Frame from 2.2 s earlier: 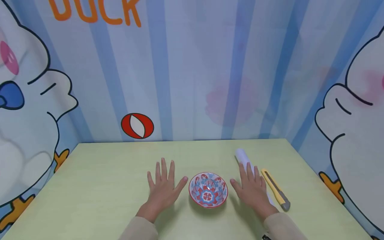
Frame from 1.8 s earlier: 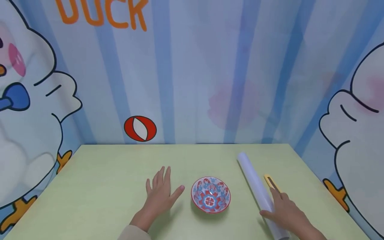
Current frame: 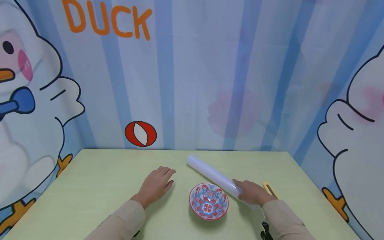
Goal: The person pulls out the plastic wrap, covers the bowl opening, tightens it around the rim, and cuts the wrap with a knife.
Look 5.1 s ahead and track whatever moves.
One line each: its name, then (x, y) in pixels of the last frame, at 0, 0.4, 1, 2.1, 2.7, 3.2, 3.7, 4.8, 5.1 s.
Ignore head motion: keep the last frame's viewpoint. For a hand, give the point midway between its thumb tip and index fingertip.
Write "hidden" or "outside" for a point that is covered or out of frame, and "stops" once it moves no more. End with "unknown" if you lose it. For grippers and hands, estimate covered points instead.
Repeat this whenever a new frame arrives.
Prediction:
roll of plastic wrap: (221, 180) (208, 178) (203, 180) (203, 181) (205, 181) (204, 181) (205, 181) stops
left hand: (175, 172) (181, 167) (177, 174) (173, 170) (179, 165) stops
right hand: (232, 183) (228, 181) (224, 174) (224, 175) (225, 175) (213, 174) (216, 172) (236, 169) (235, 168)

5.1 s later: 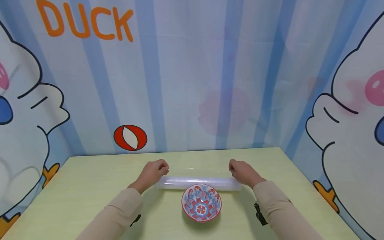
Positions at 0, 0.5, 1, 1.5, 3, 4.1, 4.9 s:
left hand: (170, 166) (169, 165) (168, 163) (167, 158) (166, 147) (166, 139) (166, 138)
right hand: (228, 167) (224, 169) (224, 166) (225, 160) (227, 147) (230, 142) (233, 144)

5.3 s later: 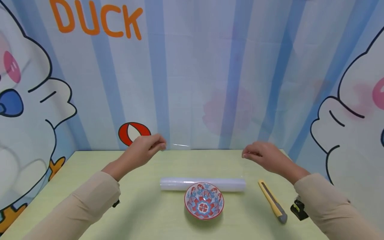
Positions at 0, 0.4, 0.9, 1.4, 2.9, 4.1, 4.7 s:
left hand: (168, 146) (166, 162) (164, 193) (168, 221) (171, 209) (179, 193) (183, 191)
right hand: (238, 155) (241, 167) (243, 191) (243, 211) (237, 209) (229, 195) (221, 192)

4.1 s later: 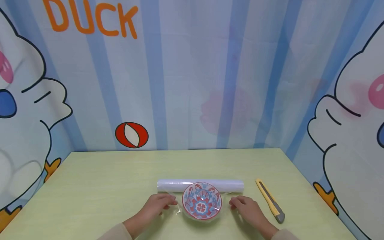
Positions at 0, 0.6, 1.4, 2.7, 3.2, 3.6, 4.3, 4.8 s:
left hand: (177, 193) (181, 191) (184, 190) (184, 192) (182, 196) (188, 199) (190, 206) (188, 199)
right hand: (227, 194) (219, 192) (216, 191) (217, 191) (216, 197) (212, 201) (211, 202) (222, 196)

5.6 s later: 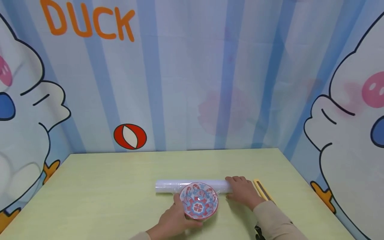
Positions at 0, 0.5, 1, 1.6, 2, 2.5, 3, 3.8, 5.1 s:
roll of plastic wrap: (199, 186) (201, 187) (203, 189) (204, 196) (204, 197) (205, 199) (209, 201) (209, 203) (216, 200)
red and blue patterned bowl: (199, 201) (197, 202) (193, 201) (186, 203) (186, 204) (188, 203) (189, 201) (188, 201) (190, 194)
left hand: (191, 202) (187, 201) (182, 200) (175, 199) (173, 197) (184, 200) (187, 199) (183, 196) (187, 190)
right hand: (224, 183) (227, 186) (228, 194) (223, 210) (222, 213) (221, 218) (220, 222) (207, 189) (218, 196)

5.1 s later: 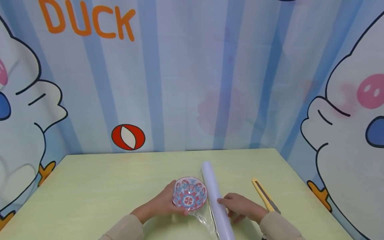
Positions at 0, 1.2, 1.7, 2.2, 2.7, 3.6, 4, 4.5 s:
red and blue patterned bowl: (190, 194) (185, 189) (185, 189) (184, 193) (182, 196) stops
yellow and gray utility knife: (266, 197) (266, 197) (266, 197) (266, 197) (266, 197) (265, 197) (263, 199) (252, 188)
left hand: (187, 190) (182, 185) (180, 184) (180, 188) (176, 190) stops
right hand: (217, 196) (219, 198) (215, 188) (216, 192) (220, 196) (263, 197) (259, 199) (245, 185)

